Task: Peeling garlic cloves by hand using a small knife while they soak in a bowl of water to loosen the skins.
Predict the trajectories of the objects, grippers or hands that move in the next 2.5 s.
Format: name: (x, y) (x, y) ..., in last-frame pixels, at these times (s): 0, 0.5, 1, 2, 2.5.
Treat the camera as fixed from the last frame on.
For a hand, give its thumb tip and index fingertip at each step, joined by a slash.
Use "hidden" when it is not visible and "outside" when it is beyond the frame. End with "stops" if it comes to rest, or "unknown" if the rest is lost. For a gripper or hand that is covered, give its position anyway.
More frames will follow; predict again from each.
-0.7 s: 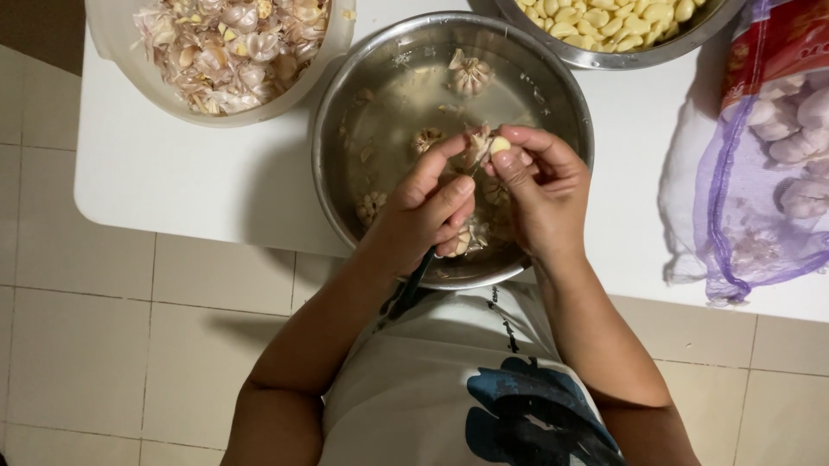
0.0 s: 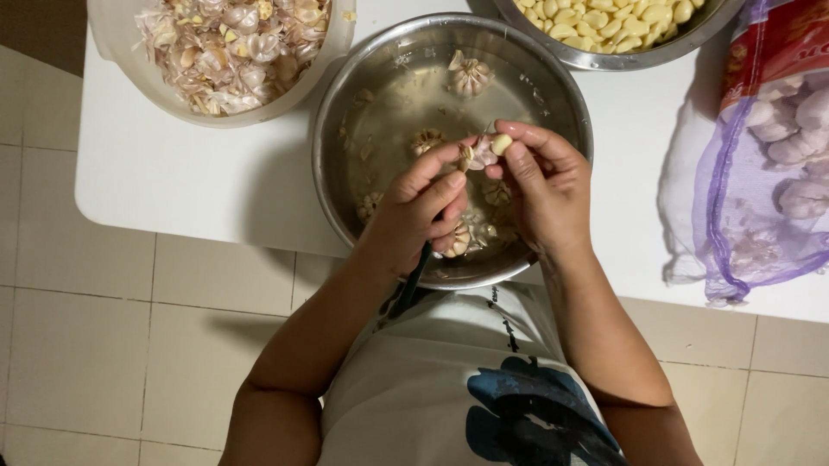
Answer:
small knife with dark handle: (431, 238) (276, 135) hidden hidden (390, 178)
peeled pale yellow garlic clove: (500, 144) (517, 129) (513, 134) hidden hidden
papery piece of garlic skin: (477, 154) (262, 11) hidden hidden hidden
small unpeeled brownish garlic piece: hidden (449, 174) (449, 174) (449, 174) (469, 143)
left hand: (459, 174)/(472, 140) (285, 60)/(274, 38) outside (223, 14)/(223, 35) (421, 125)/(431, 139)
right hand: (509, 145)/(502, 126) (527, 131)/(519, 114) (522, 133)/(516, 118) (464, 156)/(450, 150) (474, 147)/(471, 121)

